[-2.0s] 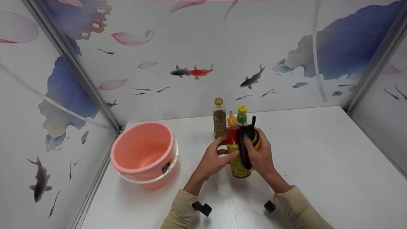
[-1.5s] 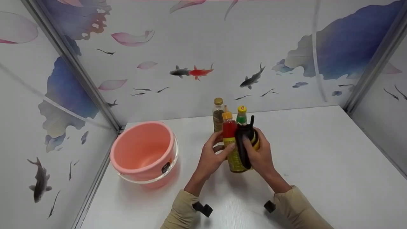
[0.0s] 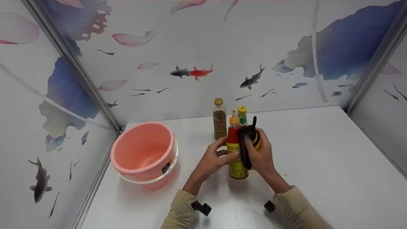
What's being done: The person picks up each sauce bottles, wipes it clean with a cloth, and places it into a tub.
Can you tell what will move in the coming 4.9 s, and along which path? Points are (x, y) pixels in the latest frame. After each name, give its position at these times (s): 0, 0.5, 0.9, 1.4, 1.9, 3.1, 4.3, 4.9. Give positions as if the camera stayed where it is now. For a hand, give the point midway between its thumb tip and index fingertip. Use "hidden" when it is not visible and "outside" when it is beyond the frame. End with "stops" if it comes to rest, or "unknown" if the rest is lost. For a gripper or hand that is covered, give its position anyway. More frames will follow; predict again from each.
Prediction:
red sauce squeeze bottle with orange nozzle: (235, 147) (236, 148) (231, 141) (230, 139) (233, 142) (234, 141) (231, 140) (236, 145)
left hand: (239, 144) (238, 143) (233, 137) (231, 135) (236, 141) (236, 140) (234, 140) (238, 143)

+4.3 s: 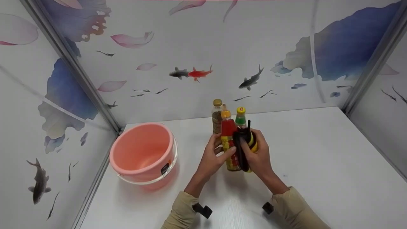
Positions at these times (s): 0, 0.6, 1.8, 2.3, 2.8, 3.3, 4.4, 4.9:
red sauce squeeze bottle with orange nozzle: (230, 141) (235, 145) (232, 140) (229, 137) (233, 141) (238, 147) (230, 136) (233, 139)
black and yellow cloth: (244, 145) (248, 144) (248, 144) (246, 145) (249, 144) (253, 140) (246, 145) (248, 145)
left hand: (233, 140) (237, 144) (233, 140) (230, 136) (234, 140) (241, 147) (229, 136) (235, 141)
right hand: (244, 135) (248, 134) (248, 134) (246, 136) (249, 134) (254, 130) (247, 134) (249, 134)

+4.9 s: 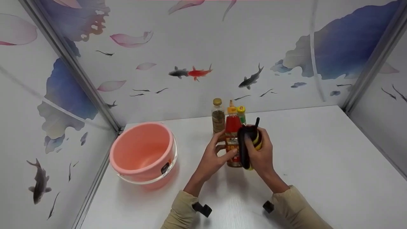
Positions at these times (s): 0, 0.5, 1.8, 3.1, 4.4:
red sauce squeeze bottle with orange nozzle: (233, 138) (235, 144) (226, 133) (195, 122) (150, 120)
black and yellow cloth: (248, 144) (250, 142) (243, 146) (241, 148) (247, 151)
left hand: (235, 140) (240, 146) (229, 137) (200, 124) (155, 120)

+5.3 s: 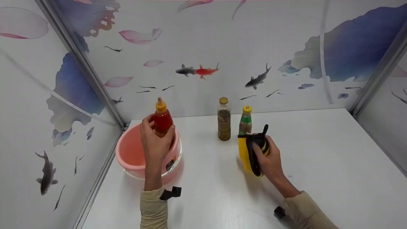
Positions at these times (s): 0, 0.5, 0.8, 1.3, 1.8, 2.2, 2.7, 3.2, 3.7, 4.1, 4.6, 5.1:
red sauce squeeze bottle with orange nozzle: (163, 123) (163, 127) (162, 128) (163, 131) (164, 136) (166, 145) stops
clear oil bottle with gold cap: (224, 120) (224, 120) (224, 120) (224, 120) (224, 120) (224, 120) (224, 120) (224, 120) (224, 120) (224, 118) (224, 120) (226, 127)
left hand: (168, 122) (168, 122) (167, 122) (168, 123) (169, 124) (167, 120) (187, 119) (216, 126) (223, 124) (226, 122) (227, 122) (230, 130)

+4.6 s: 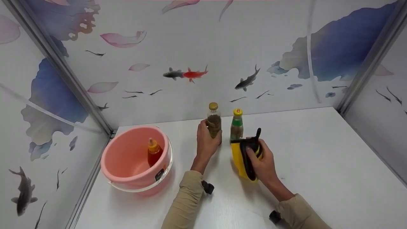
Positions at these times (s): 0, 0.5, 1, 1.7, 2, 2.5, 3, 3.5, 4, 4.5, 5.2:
clear oil bottle with gold cap: (214, 125) (217, 133) (226, 144) (227, 149) (221, 145) (224, 148) (231, 155) (220, 144) (225, 148) (231, 154) (229, 154)
black and yellow cloth: (245, 156) (245, 156) (246, 153) (240, 150) (235, 153) (237, 153) (244, 150) (236, 154) (238, 154) stops
left hand: (218, 126) (221, 134) (230, 144) (232, 148) (225, 144) (228, 146) (233, 152) (222, 142) (229, 147) (234, 151) (233, 150)
right hand: (249, 143) (249, 144) (249, 142) (239, 142) (234, 145) (238, 144) (243, 142) (236, 146) (239, 145) stops

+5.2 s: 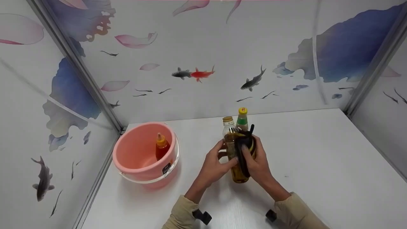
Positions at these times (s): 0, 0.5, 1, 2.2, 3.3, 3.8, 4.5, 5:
clear oil bottle with gold cap: (233, 150) (230, 145) (231, 145) (236, 150) (230, 145) (235, 151) (232, 147) (229, 143)

